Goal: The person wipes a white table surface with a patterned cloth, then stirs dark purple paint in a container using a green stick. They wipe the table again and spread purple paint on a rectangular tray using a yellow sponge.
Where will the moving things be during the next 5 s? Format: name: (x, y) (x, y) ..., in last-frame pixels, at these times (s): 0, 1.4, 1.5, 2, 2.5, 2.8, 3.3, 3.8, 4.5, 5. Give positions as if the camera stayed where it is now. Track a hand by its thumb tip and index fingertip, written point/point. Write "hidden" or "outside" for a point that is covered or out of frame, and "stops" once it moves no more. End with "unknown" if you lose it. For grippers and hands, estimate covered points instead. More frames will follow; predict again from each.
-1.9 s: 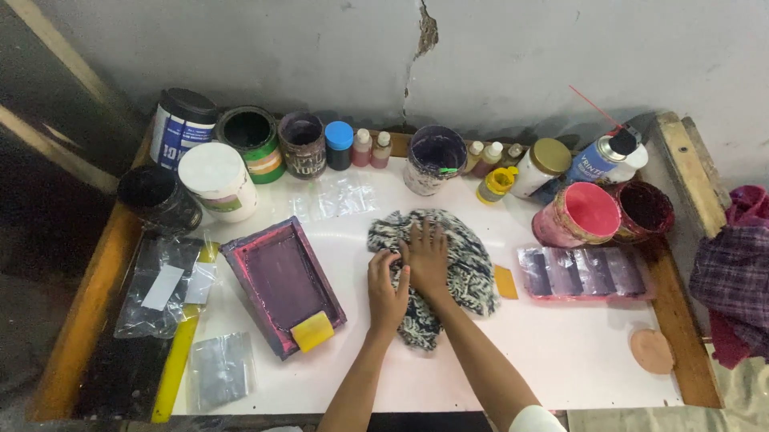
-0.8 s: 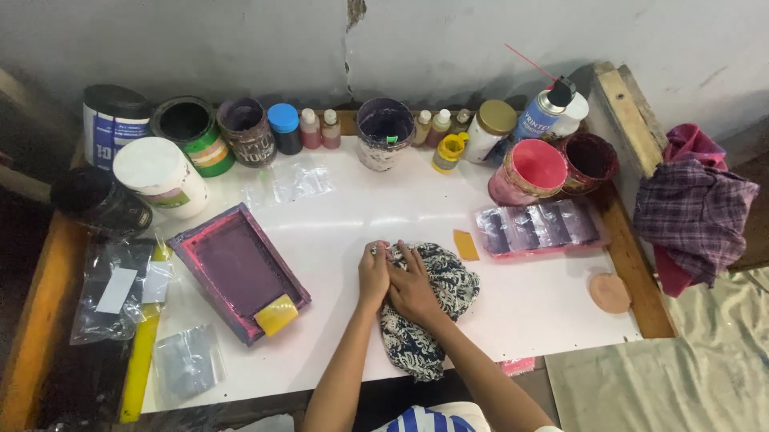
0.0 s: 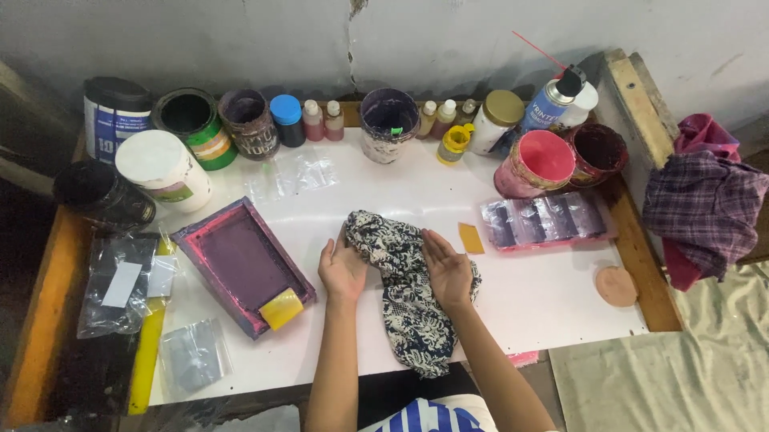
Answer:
black and white patterned cloth: (415, 292) (425, 297) (425, 297) (425, 298) (424, 298) (425, 300) (423, 301) (427, 302) stops
left hand: (331, 239)/(344, 220) (389, 259)/(394, 240) (383, 262)/(386, 243) (386, 253)/(390, 243) (385, 253)/(389, 243) (392, 257)/(398, 248) (399, 280)/(412, 254) (411, 264)/(408, 268) (417, 264)/(406, 261) (398, 259)/(394, 265)
right hand: (449, 256)/(430, 230) (402, 278)/(398, 246) (399, 280)/(394, 246) (392, 289)/(398, 248) (392, 287)/(398, 247) (391, 297)/(395, 255) (450, 266)/(448, 236) (435, 246)/(444, 222) (430, 254)/(439, 225) (419, 262)/(425, 232)

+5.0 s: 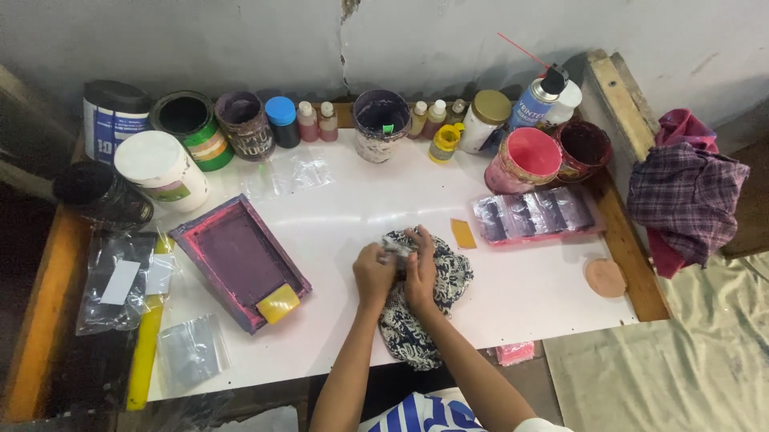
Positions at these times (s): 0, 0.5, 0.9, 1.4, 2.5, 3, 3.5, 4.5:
black and white patterned cloth: (423, 300) (431, 283) (509, 281) (533, 276) stops
clear plastic strip: (287, 175) (287, 175) (287, 175) (287, 175) (298, 176) (373, 233) (397, 231) (387, 221)
left hand: (390, 254)/(386, 259) (330, 248)/(342, 247) (344, 243)/(341, 244) (343, 243)/(345, 244) (333, 239)/(350, 228) (355, 230)/(326, 231) (353, 243)/(343, 225) (364, 243)/(347, 226)
right hand: (410, 254)/(415, 226) (421, 303)/(414, 289) (502, 299)/(499, 278) (370, 228)/(366, 223) (339, 162)/(334, 180) (403, 263)/(415, 256) (444, 234)/(431, 231) (420, 226)/(425, 211)

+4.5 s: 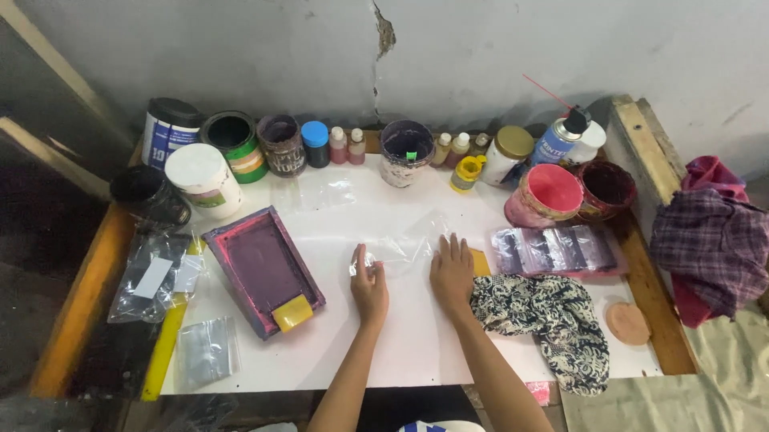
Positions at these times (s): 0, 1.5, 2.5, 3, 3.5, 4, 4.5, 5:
clear plastic strip: (404, 245) (399, 232) stops
purple rectangular screen frame tray: (264, 270) (264, 270) (264, 270) (264, 270) (264, 270) (264, 270) (284, 264) (435, 234)
yellow sponge squeegee: (292, 312) (292, 312) (292, 312) (292, 312) (292, 312) (292, 312) (308, 308) (439, 278)
left hand: (379, 264)/(364, 245) (388, 261)/(371, 248) (388, 262)/(371, 248) (387, 262)/(370, 248) (392, 268)/(388, 249) (264, 325)/(234, 316) (275, 325)/(263, 308) (407, 275)/(402, 255)
right hand: (436, 252)/(442, 238) (442, 252)/(445, 237) (444, 255)/(449, 244) (448, 256)/(456, 244) (449, 256)/(455, 241) (329, 291)/(328, 276) (337, 292)/(330, 285) (472, 272)/(466, 274)

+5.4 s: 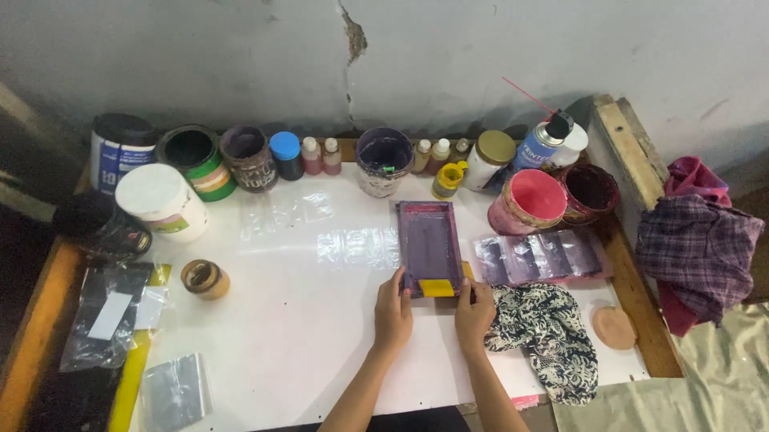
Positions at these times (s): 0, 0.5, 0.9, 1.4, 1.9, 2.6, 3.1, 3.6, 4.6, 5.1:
yellow sponge squeegee: (436, 288) (438, 286) (440, 286) (434, 287) (439, 286) (439, 268) (440, 261) (434, 224) (438, 253) (424, 232)
left hand: (405, 288)/(402, 268) (411, 290)/(408, 268) (413, 290)/(411, 268) (408, 287)/(405, 268) (442, 310)/(425, 247) (451, 294)/(409, 245) stops
right hand: (467, 280)/(462, 282) (473, 280)/(466, 278) (470, 281)/(468, 277) (448, 252)/(452, 242) (442, 301)/(432, 284) (442, 272)/(437, 268) (442, 269)/(442, 269) (429, 230)/(429, 228) (438, 256)/(434, 256) (429, 234)/(421, 228)

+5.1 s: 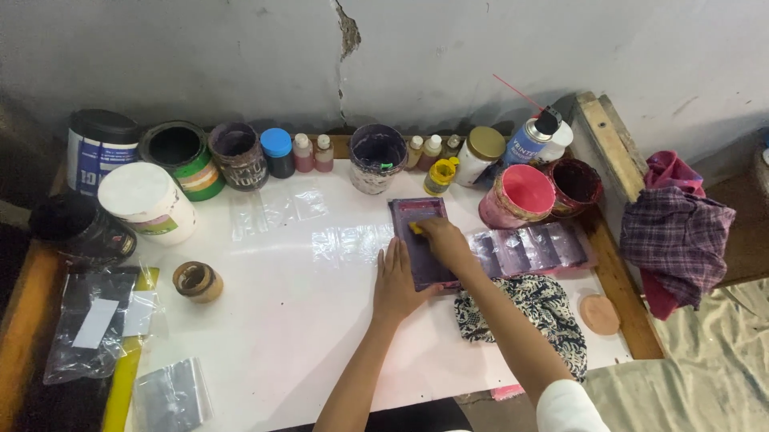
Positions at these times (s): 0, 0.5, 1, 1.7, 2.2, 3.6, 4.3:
yellow sponge squeegee: (418, 228) (427, 273) (422, 216) (434, 265) (423, 220) (420, 227) (433, 259)
right hand: (423, 230)/(414, 225) (429, 292)/(427, 272) (426, 217)/(418, 212) (432, 279)/(436, 268) (420, 224)/(418, 218) (421, 227)/(414, 224) (435, 263)/(430, 260)

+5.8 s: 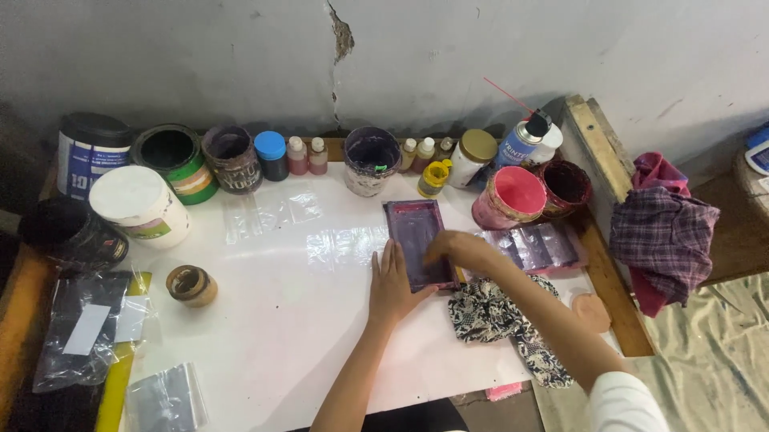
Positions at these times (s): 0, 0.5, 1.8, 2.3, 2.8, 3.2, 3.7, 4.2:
yellow sponge squeegee: (429, 259) (415, 217) (415, 221) (415, 256) (423, 238) (409, 220) (417, 266) (421, 232)
right hand: (437, 252)/(423, 260) (419, 217)/(414, 218) (415, 220)/(407, 219) (421, 264)/(414, 256) (423, 242)/(420, 243) (413, 220)/(406, 217) (415, 287)/(419, 265) (421, 234)/(417, 232)

